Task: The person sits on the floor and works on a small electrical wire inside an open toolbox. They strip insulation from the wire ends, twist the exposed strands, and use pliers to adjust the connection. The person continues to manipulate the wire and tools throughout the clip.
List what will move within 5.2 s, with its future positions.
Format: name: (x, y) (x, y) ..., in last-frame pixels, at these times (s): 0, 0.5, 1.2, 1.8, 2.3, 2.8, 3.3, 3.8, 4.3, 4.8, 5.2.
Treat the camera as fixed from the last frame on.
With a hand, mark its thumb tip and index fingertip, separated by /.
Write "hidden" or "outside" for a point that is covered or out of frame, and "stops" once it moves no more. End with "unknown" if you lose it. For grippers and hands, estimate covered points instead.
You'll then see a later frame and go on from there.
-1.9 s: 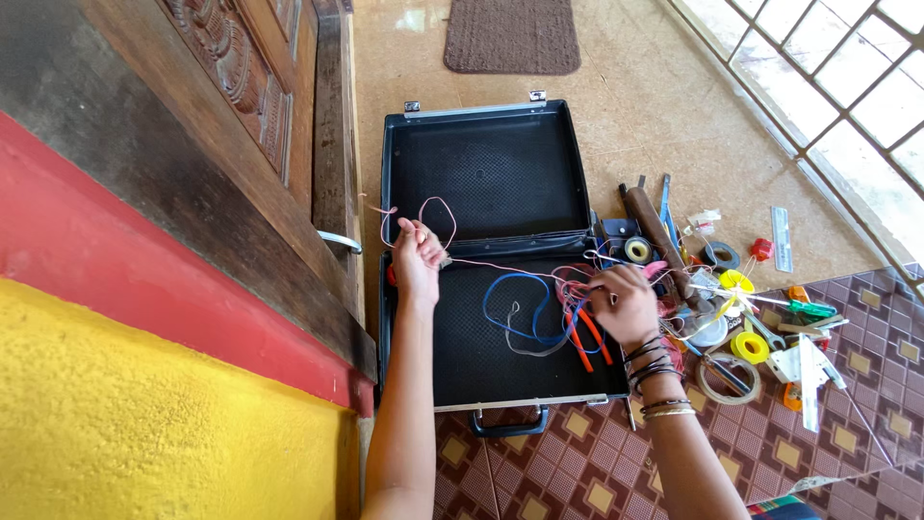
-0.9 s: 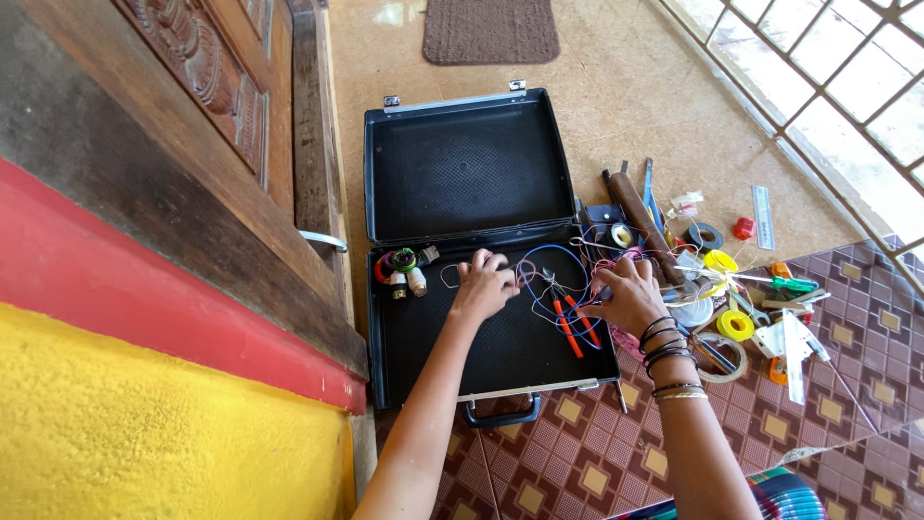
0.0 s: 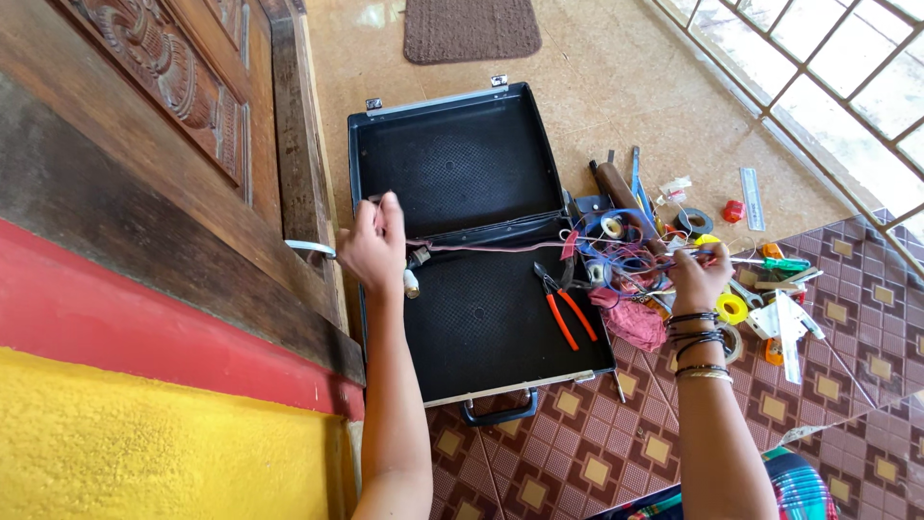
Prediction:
thin pink wire: (455, 247) (524, 241) (522, 272) (481, 243) (490, 234) (505, 255) (517, 257) (516, 251) (511, 240) (507, 253) (503, 299)
tangle of blue, red and white wires: (621, 257) (611, 247) (584, 277) (612, 259) (621, 253) (630, 248) stops
left hand: (392, 196)/(384, 228) (543, 275)/(506, 222) (514, 227)/(552, 234) (477, 197)/(483, 191) (463, 201)/(485, 186) (508, 223)/(509, 196) (504, 278)/(501, 233) (459, 256)/(467, 261) (407, 234)/(406, 223) (498, 246)/(502, 241) (501, 269)/(504, 264)
right hand: (678, 248)/(696, 249) (655, 243)/(674, 241) (621, 272)/(638, 265) (659, 251)/(674, 250) (638, 247)/(681, 214) (529, 282)/(543, 246) (558, 245)/(548, 259) (593, 226)/(595, 227) (617, 240)/(622, 214) (547, 249)/(544, 237) (519, 273)/(509, 261)

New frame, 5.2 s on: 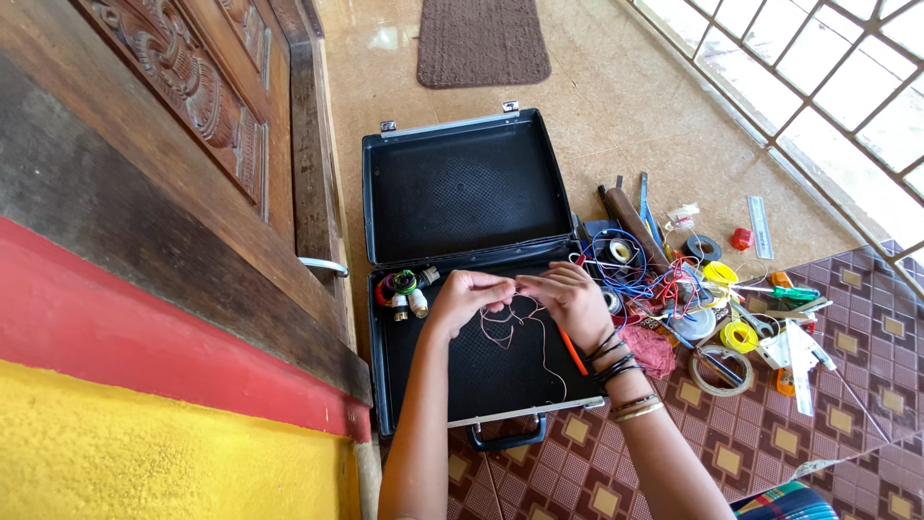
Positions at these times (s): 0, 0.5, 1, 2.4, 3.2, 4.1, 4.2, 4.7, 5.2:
thin pink wire: (513, 318) (531, 322) (518, 322) (506, 281) (525, 328) (519, 272) (528, 273) (529, 311) (524, 276)
left hand: (510, 287)/(513, 283) (497, 278)/(505, 276) (490, 259)/(493, 248) (507, 268)/(508, 254) (523, 305)/(527, 289) (514, 277)/(517, 265) (522, 286)/(525, 276) (512, 269)/(512, 252) (519, 275)/(522, 267)
right hand: (529, 292)/(519, 280) (548, 268)/(545, 262) (521, 299)/(511, 286) (512, 290)/(514, 285) (530, 279)/(522, 281) (526, 269)/(532, 267) (534, 264)/(537, 261) (519, 279)/(515, 270) (527, 277)/(532, 274)

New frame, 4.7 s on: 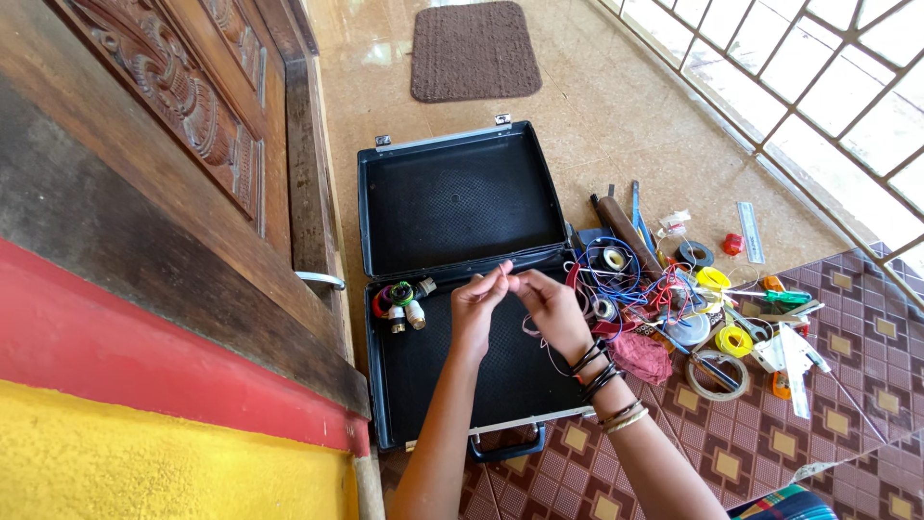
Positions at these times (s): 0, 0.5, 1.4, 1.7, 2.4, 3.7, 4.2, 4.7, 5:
thin pink wire: (525, 321) (519, 286) (516, 280) (520, 292) (522, 283) (530, 302) (520, 274) (523, 294) (506, 341)
left hand: (507, 280)/(508, 263) (514, 286)/(518, 278) (498, 292)/(505, 290) (512, 302)/(518, 301) (511, 299)/(520, 295) (487, 292)/(500, 289) (461, 280)/(470, 282) (491, 285)/(500, 282) (492, 278)/(499, 270)
right hand: (514, 289)/(511, 280) (522, 287)/(527, 284) (535, 276)/(534, 272) (532, 279)/(530, 276) (538, 269)/(534, 267) (514, 310)/(513, 291) (577, 270)/(572, 270) (574, 270)/(560, 253) (517, 293)/(509, 296)

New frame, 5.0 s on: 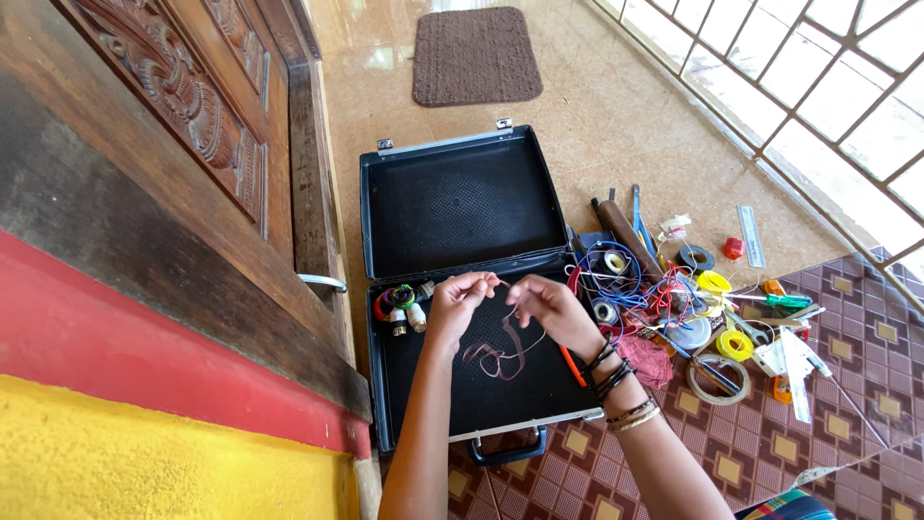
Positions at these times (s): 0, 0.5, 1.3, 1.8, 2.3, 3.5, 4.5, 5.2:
thin pink wire: (505, 344) (509, 282) (530, 338) (527, 344) (517, 286) (498, 284) (521, 280) (525, 280)
left hand: (491, 281)/(498, 273) (502, 291)/(508, 284) (511, 284)/(513, 274) (512, 290)/(517, 274) (513, 292)/(519, 286) (500, 277)/(496, 258) (524, 290)/(529, 277) (526, 289)/(532, 276)
right hand: (516, 296)/(509, 299) (514, 283)/(513, 282) (526, 283)/(518, 273) (522, 277)/(519, 267) (529, 271)/(527, 265) (504, 293)/(505, 288) (529, 265)/(530, 264) (536, 264)/(537, 262)

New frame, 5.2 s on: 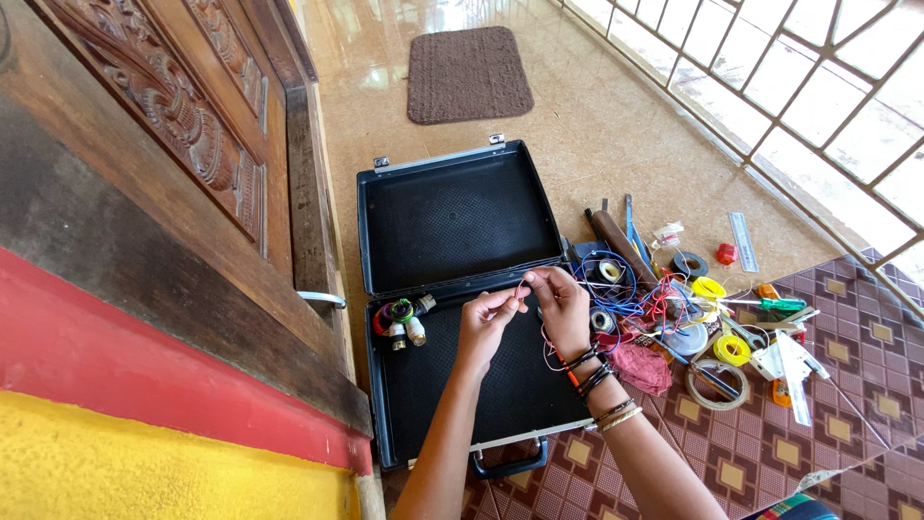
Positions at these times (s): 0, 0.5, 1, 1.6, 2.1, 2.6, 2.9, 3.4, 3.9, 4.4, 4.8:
thin pink wire: (520, 292) (516, 293) (498, 295) (520, 303) (516, 328) (515, 333) (515, 297) (502, 277) (489, 269) (500, 293) (489, 289)
left hand: (520, 300)/(526, 287) (514, 301)/(518, 288) (501, 293)/(500, 281) (519, 308)/(523, 297) (498, 294)/(501, 278) (497, 303)/(495, 289) (478, 295)/(481, 294) (434, 285)/(439, 282) (448, 280)/(446, 284) (492, 294)/(497, 299) (485, 287)/(490, 282)
right hand: (529, 276)/(531, 274) (522, 280)/(517, 281) (502, 315)/(501, 306) (521, 283)/(527, 283) (504, 296)/(501, 297) (508, 309)/(511, 298) (551, 279)/(551, 275) (596, 265)/(599, 266) (574, 279)/(575, 269) (519, 291)/(516, 285) (499, 309)/(495, 293)

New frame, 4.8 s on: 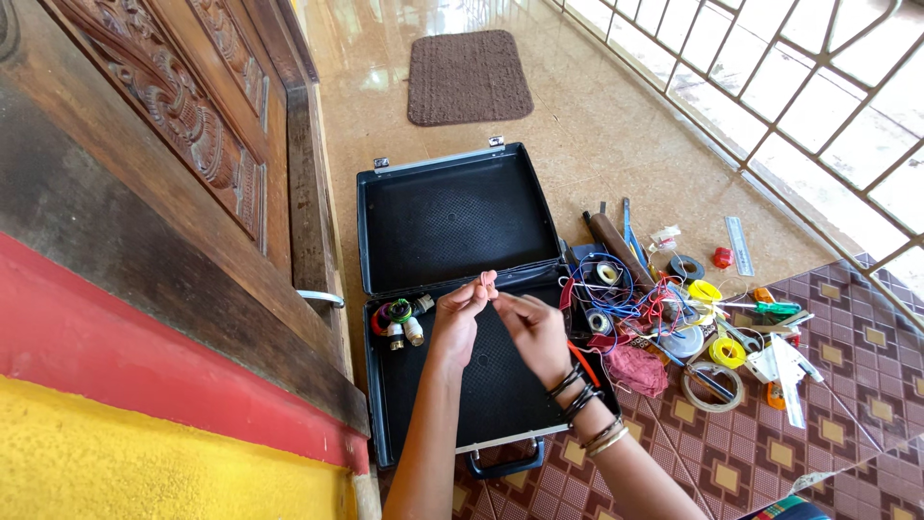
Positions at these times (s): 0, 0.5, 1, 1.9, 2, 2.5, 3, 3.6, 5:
thin pink wire: (491, 289) (496, 292) (510, 300) (509, 322) (496, 319) (488, 316) (481, 322) (494, 327) (497, 322)
left hand: (486, 287)/(491, 282) (503, 293)/(501, 280) (513, 314)/(513, 300) (503, 321)/(507, 314) (488, 320)/(491, 312) (465, 317)/(467, 311) (475, 320)/(477, 313) (494, 333)/(497, 332) (492, 331)/(497, 328)
right hand: (500, 309)/(496, 293) (503, 306)/(505, 299) (514, 302)/(509, 288) (512, 320)/(513, 319) (509, 324)/(514, 321) (543, 301)/(548, 309) (499, 334)/(506, 305) (502, 321)/(498, 319) (503, 313)/(503, 311)

